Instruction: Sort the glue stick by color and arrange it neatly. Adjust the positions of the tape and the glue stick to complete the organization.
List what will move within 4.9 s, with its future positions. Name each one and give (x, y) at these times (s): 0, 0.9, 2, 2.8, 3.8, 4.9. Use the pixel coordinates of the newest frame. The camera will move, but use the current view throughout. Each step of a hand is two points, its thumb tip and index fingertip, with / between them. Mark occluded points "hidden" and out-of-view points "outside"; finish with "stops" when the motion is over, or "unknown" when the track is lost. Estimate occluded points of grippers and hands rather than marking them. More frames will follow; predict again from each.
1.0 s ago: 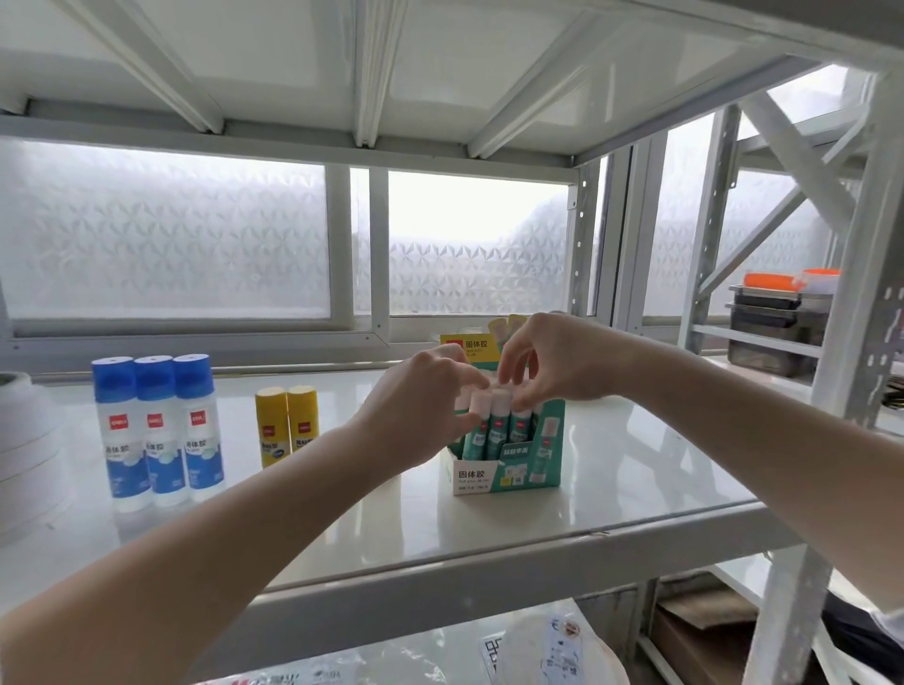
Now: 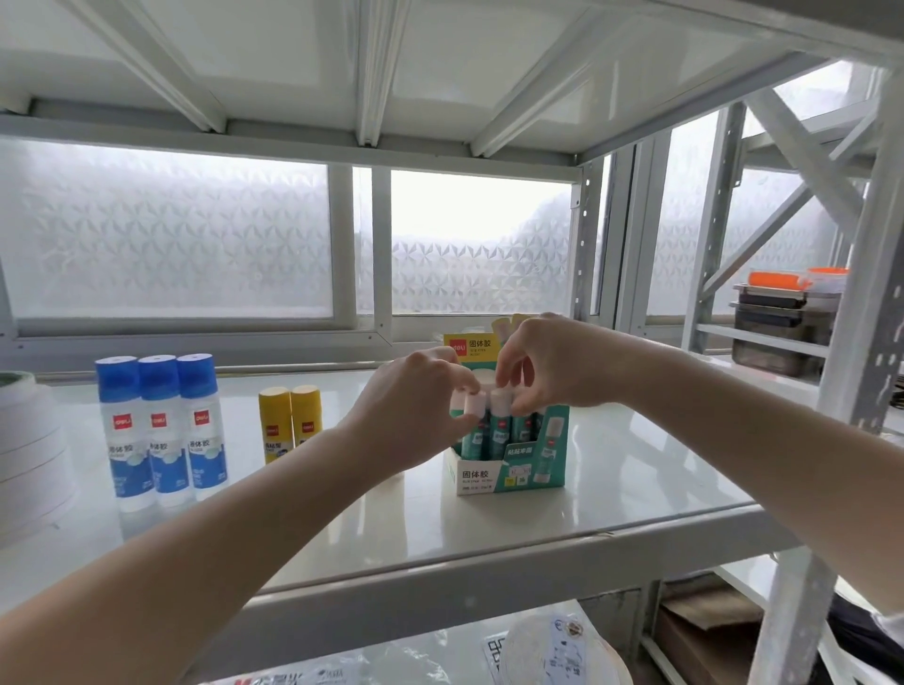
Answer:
left hand: (484, 404)/(488, 390) (495, 394)/(474, 365) (493, 405)/(487, 374) (240, 451)/(250, 415) outside outside
right hand: (501, 413)/(494, 393) (479, 401)/(481, 397) (493, 414)/(489, 388) (390, 404)/(383, 368) outside outside

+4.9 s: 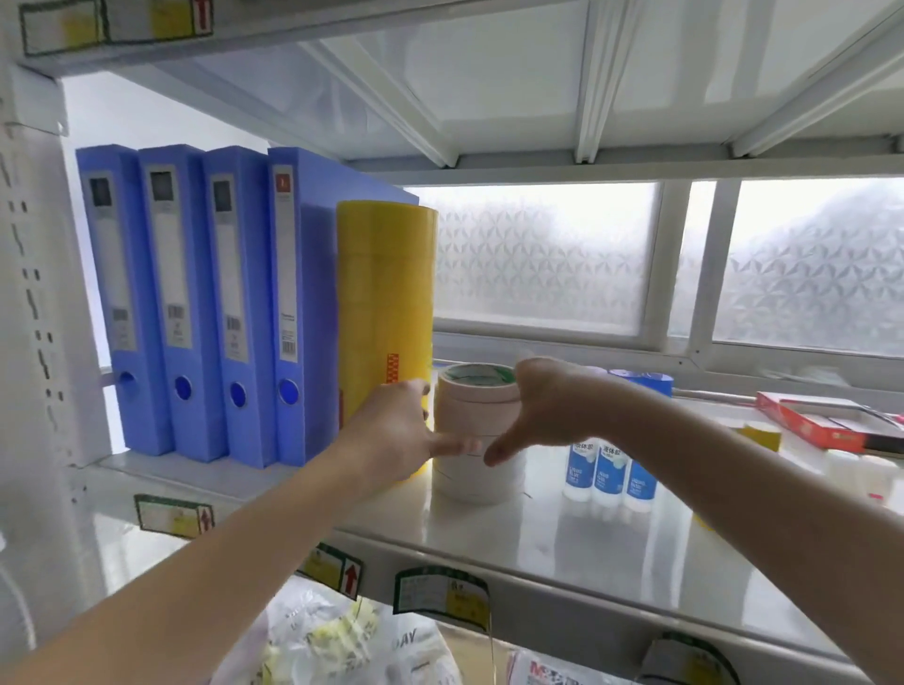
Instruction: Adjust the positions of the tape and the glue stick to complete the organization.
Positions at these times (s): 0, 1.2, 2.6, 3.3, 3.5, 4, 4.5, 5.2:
left hand: (488, 445)/(436, 381) (481, 456)/(461, 435) (485, 482)/(466, 445) (484, 496)/(462, 453) (486, 497)/(461, 457) (489, 485)/(461, 460) (488, 467)/(448, 469) (500, 456)/(448, 406)
right hand: (479, 458)/(509, 399) (468, 463)/(501, 429) (476, 494)/(503, 449) (476, 500)/(500, 455) (477, 498)/(501, 457) (471, 493)/(499, 458) (475, 485)/(500, 434) (470, 468)/(496, 433)

